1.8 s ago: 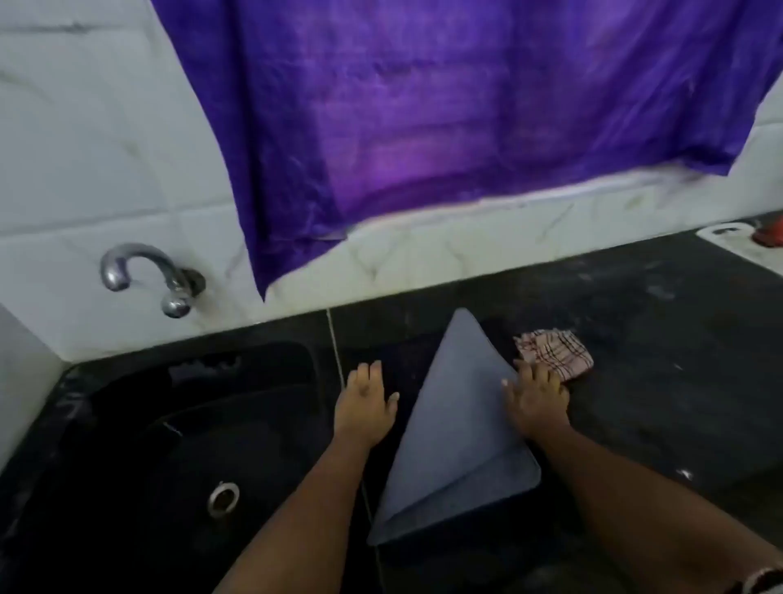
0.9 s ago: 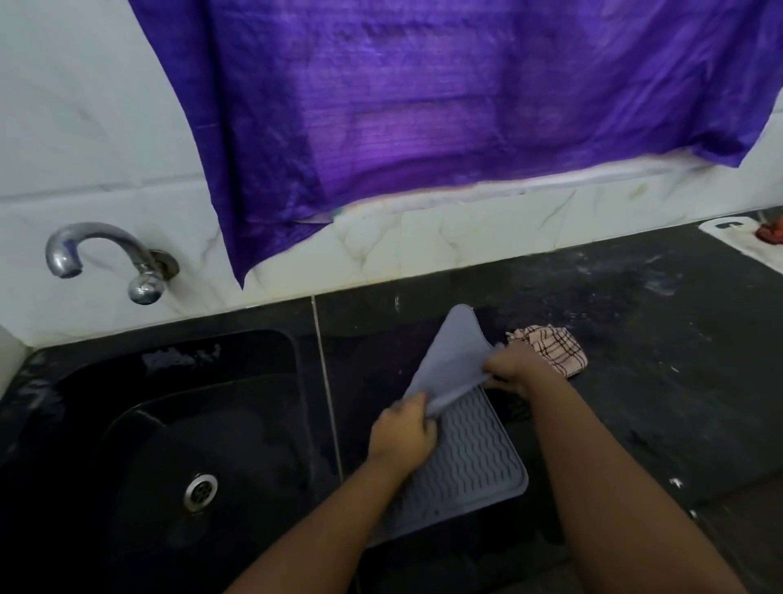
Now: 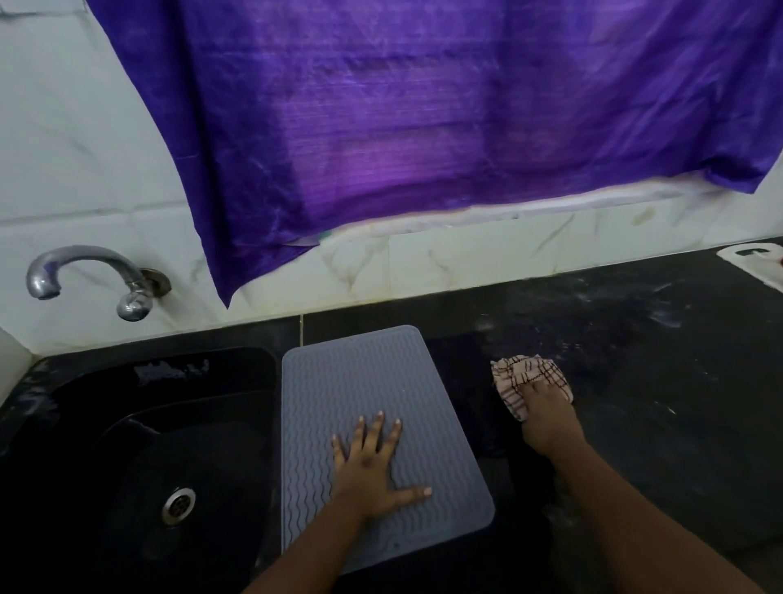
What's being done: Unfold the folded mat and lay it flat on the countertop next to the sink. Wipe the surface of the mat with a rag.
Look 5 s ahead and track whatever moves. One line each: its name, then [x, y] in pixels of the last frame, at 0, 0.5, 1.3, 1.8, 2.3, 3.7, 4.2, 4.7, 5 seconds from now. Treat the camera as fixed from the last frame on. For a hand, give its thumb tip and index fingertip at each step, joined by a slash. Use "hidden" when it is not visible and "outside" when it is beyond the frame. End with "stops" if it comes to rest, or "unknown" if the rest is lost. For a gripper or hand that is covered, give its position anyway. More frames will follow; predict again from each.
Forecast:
pink plaid rag: [529, 381] [522, 348] [410, 335] [342, 328] [303, 350] [309, 394] [297, 390] [293, 562] [284, 451]
left hand: [429, 489]/[397, 417] [441, 490]/[411, 415] [337, 404]/[331, 393] [293, 356]/[295, 353] [291, 350]/[294, 349] [296, 347]/[288, 342] [303, 354]/[301, 357] [309, 393]/[310, 366] [302, 401]/[307, 385]
right hand: [528, 421]/[522, 394] [540, 351]/[543, 357] [419, 324]/[405, 320] [351, 325]/[334, 316] [303, 357]/[304, 340] [301, 405]/[305, 378] [291, 403]/[300, 381] [296, 574]/[288, 539] [284, 460]/[288, 443]

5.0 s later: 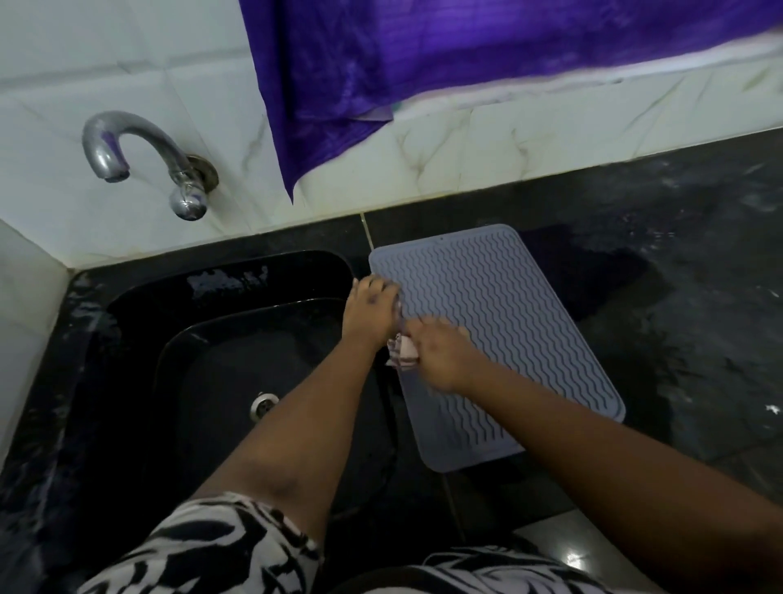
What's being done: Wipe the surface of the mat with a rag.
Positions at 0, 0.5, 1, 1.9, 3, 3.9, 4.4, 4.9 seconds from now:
pink plaid rag: [407, 350] [446, 465] [452, 261] [430, 328] [444, 342] [486, 457] [422, 225] [429, 258]
left hand: [399, 302]/[396, 287] [403, 313]/[395, 287] [383, 260]/[381, 250] [384, 259]/[378, 245] [405, 305]/[402, 284] [404, 312]/[400, 294] [403, 268]/[399, 247] [402, 274]/[393, 249]
right hand: [406, 359]/[404, 343] [454, 473]/[434, 441] [440, 262]/[438, 262] [423, 334]/[425, 326] [434, 349]/[433, 335] [492, 459]/[471, 434] [434, 232]/[425, 218] [415, 278]/[409, 257]

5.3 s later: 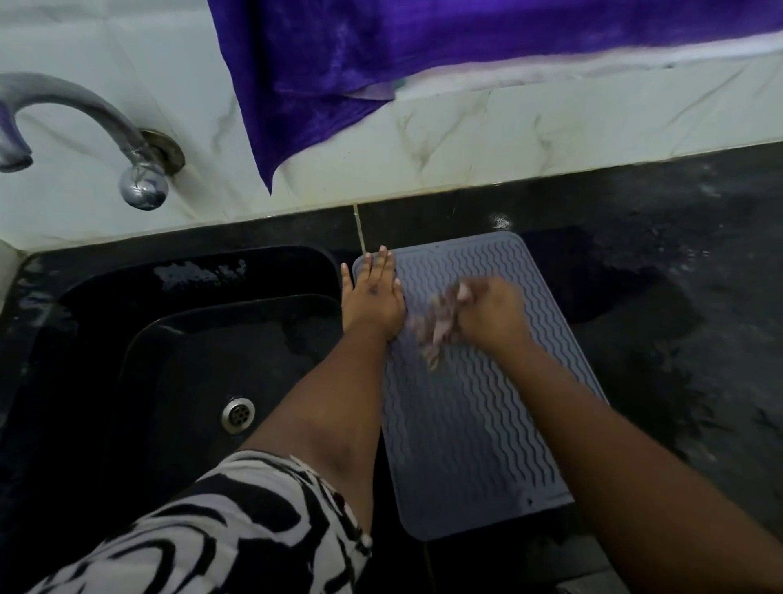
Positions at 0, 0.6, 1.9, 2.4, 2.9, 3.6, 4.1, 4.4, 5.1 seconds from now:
pink plaid rag: [443, 322] [463, 388] [466, 382] [493, 529] [602, 446] [448, 215] [451, 310] [474, 347] [478, 428]
left hand: [393, 279]/[386, 250] [394, 277]/[386, 250] [420, 381]/[408, 346] [422, 380]/[405, 344] [433, 400]/[403, 354] [431, 361]/[410, 264] [421, 368]/[402, 267] stops
right hand: [454, 296]/[446, 304] [446, 437]/[433, 387] [476, 402]/[464, 378] [499, 572]/[493, 552] [620, 443]/[599, 435] [453, 231]/[443, 217] [446, 326]/[442, 312] [472, 333]/[474, 338] [476, 458]/[465, 440]

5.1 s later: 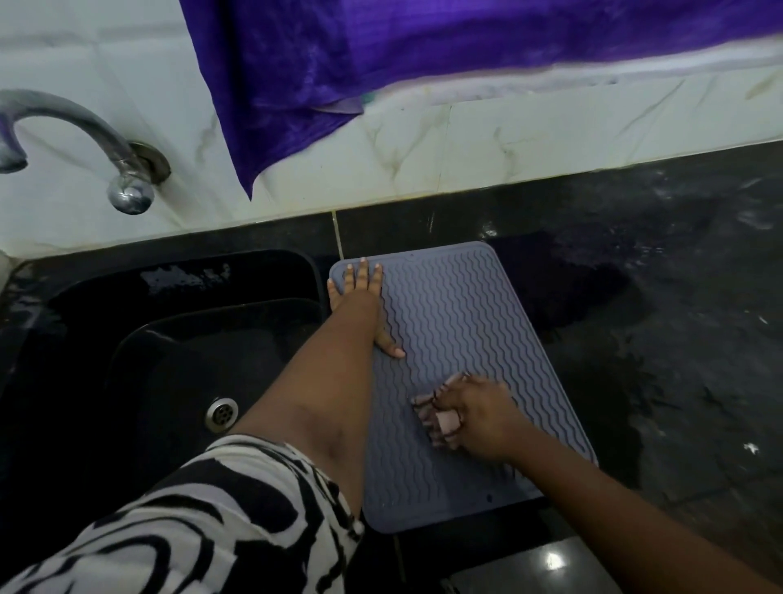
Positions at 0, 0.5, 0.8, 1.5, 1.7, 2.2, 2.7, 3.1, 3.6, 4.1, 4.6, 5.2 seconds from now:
pink plaid rag: [443, 410] [428, 365] [456, 495] [474, 503] [515, 490] [493, 349] [429, 262] [422, 272] [437, 237] [449, 366] [423, 321] [453, 355]
left hand: [395, 357]/[373, 265] [398, 357]/[379, 300] [401, 358]/[378, 296] [426, 408]/[403, 368] [423, 409]/[399, 370] [426, 349]/[403, 330] [434, 349]/[397, 264] [437, 342]/[395, 259] [417, 355]/[397, 259] [419, 349]/[396, 256] [419, 346]/[397, 256] [427, 345]/[418, 331]
right hand: [441, 438]/[431, 422] [437, 383]/[425, 354] [465, 517]/[440, 488] [490, 515]/[460, 487] [499, 499]/[486, 487] [488, 340]/[481, 324] [419, 279]/[411, 255] [415, 279]/[419, 263] [437, 245]/[432, 243] [452, 377]/[442, 362] [426, 328]/[421, 314] [458, 368]/[452, 353]

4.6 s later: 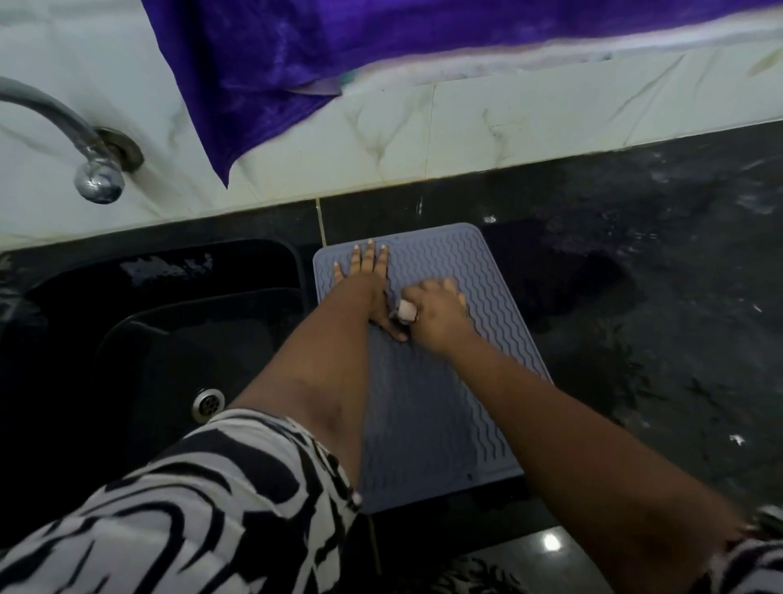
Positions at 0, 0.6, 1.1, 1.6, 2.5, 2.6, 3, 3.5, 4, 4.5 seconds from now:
pink plaid rag: [406, 311] [434, 347] [463, 481] [475, 468] [418, 221] [414, 240] [441, 321] [423, 287] [449, 326] [474, 474]
left hand: [402, 337]/[381, 244] [408, 336]/[399, 322] [419, 367]/[399, 331] [435, 414]/[405, 360] [409, 259]/[404, 234] [407, 261]/[403, 237] [406, 260]/[403, 234] [407, 261]/[403, 235] [413, 277]/[416, 266] [447, 354]/[423, 300]
right hand: [409, 319]/[404, 303] [438, 360]/[434, 344] [461, 504]/[455, 483] [468, 495]/[464, 474] [419, 232]/[419, 223] [421, 244]/[420, 234] [433, 330]/[435, 310] [421, 289]/[425, 274] [446, 334]/[450, 325] [465, 486]/[460, 456]

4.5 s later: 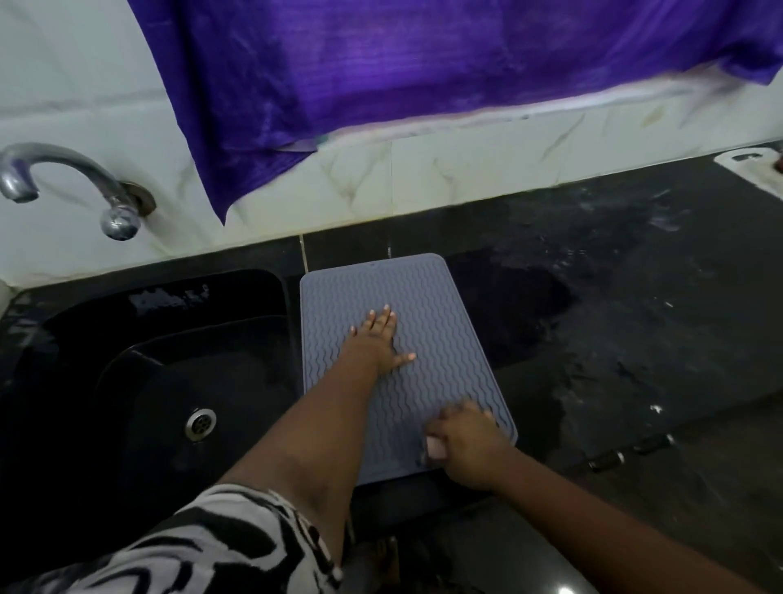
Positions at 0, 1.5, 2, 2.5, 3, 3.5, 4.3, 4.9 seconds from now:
pink plaid rag: [434, 448] [386, 251] [411, 347] [399, 290] [411, 293] [439, 362] [451, 375] [453, 464]
left hand: [412, 354]/[391, 312] [393, 343]/[375, 268] [389, 341]/[376, 268] [395, 342]/[373, 268] [395, 342]/[374, 269] [395, 342]/[374, 273] [421, 348]/[414, 309] [419, 423]/[404, 355]
right hand: [426, 458]/[423, 435] [388, 262]/[388, 249] [408, 354]/[407, 343] [397, 293]/[399, 284] [402, 300]/[409, 298] [429, 375]/[432, 372] [445, 387]/[445, 389] [459, 476]/[446, 455]

